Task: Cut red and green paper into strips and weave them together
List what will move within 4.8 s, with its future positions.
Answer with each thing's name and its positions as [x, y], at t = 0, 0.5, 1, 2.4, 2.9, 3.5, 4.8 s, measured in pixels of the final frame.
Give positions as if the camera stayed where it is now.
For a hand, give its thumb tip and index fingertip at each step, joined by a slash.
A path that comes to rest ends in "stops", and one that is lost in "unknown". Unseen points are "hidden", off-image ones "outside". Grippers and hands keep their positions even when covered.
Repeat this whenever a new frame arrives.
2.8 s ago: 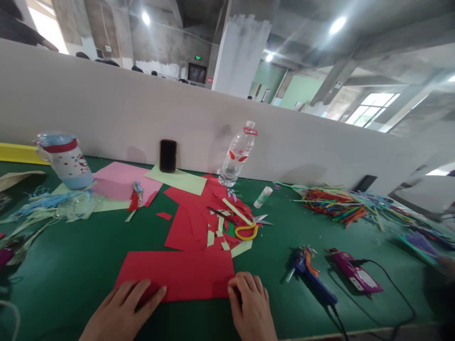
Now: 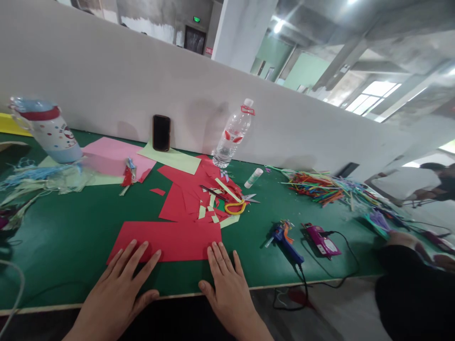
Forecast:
left hand: [155, 287]/[159, 253] [139, 291]/[139, 251] [111, 271]/[132, 258] [159, 297]/[160, 256] [142, 299]/[142, 259] [134, 295]/[132, 258] [157, 293]/[161, 260]
right hand: [202, 278]/[206, 248] [202, 278]/[206, 247] [205, 275]/[206, 247] [178, 286]/[182, 252] [201, 280]/[200, 250] [208, 280]/[211, 250] [169, 280]/[164, 254]

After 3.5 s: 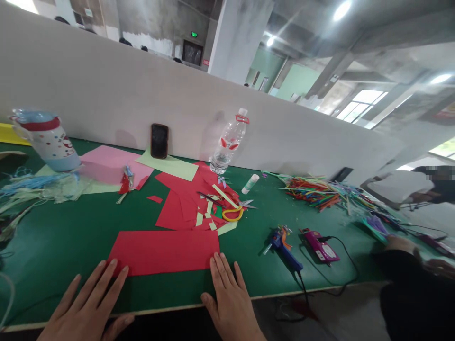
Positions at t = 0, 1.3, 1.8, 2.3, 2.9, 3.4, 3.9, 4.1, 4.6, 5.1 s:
folded red paper sheet: [165, 252] [166, 251] [166, 253] [167, 253] [167, 253] [168, 256] [168, 260] [169, 260] [168, 264] [168, 263]
left hand: [128, 308]/[128, 268] [152, 306]/[157, 270] [131, 314]/[135, 274] [134, 302]/[135, 266] [142, 306]/[147, 268] [128, 276]/[139, 268] [131, 301]/[138, 283] [131, 292]/[138, 275] [122, 301]/[133, 295] [114, 306]/[129, 292]
right hand: [206, 290]/[209, 258] [165, 291]/[160, 263] [185, 296]/[184, 262] [199, 284]/[203, 259] [196, 287]/[191, 259] [212, 268]/[204, 251] [211, 288]/[203, 281] [208, 281]/[203, 278] [213, 287]/[204, 291] [209, 290]/[204, 287]

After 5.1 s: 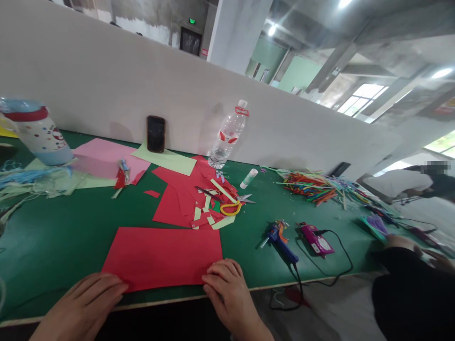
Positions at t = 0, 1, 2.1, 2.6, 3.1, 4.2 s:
left hand: [111, 300]/[126, 287] [122, 290]/[129, 278] [122, 273]/[127, 273] unknown
right hand: [207, 283]/[201, 281] [209, 278]/[203, 272] [212, 263]/[210, 268] [217, 257]/[215, 260] [217, 256]/[217, 259] [131, 317]/[149, 266]

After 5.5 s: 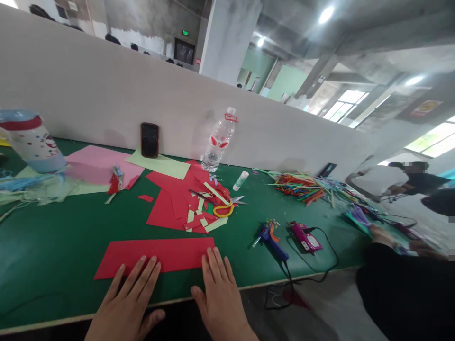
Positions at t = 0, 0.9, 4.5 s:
right hand: [191, 285]/[197, 256] [192, 289]/[197, 259] [231, 248]/[228, 242]

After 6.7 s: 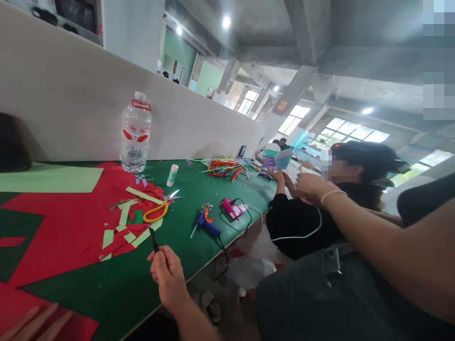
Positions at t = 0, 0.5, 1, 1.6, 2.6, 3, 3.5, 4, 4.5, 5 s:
dark craft knife: [154, 242] [146, 244] [136, 248] [139, 281] outside outside [115, 332] [113, 331] [113, 329] [115, 333]
right hand: [158, 249]/[151, 260] [150, 252]/[142, 257] [139, 257]/[136, 273] [140, 288]/[130, 279] outside outside [139, 340]/[120, 331] [140, 337]/[118, 332] [139, 332]/[120, 328] [140, 334]/[121, 334]

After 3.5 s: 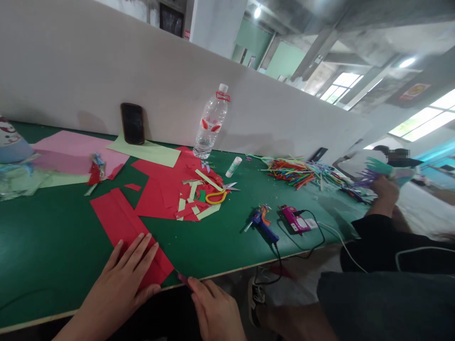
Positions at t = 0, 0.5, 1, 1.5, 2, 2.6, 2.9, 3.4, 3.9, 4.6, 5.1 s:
folded red paper sheet: [132, 237] [132, 237] [132, 237] [131, 239] [131, 240] [129, 250] stops
left hand: [157, 280]/[158, 246] [157, 283]/[157, 248] [158, 285]/[157, 249] [156, 292]/[156, 253] [155, 292]/[157, 255] [153, 277]/[153, 247] [153, 277]/[153, 247] [153, 279]/[154, 248] [152, 284]/[152, 251] stops
right hand: [198, 296]/[186, 280] [198, 294]/[185, 280] [199, 290]/[186, 278] [200, 292]/[187, 282] [199, 293]/[185, 283] [198, 298]/[184, 285] [200, 296]/[186, 285] [199, 295]/[186, 284] [198, 296]/[185, 286] [194, 292]/[181, 281] [193, 287]/[181, 279]

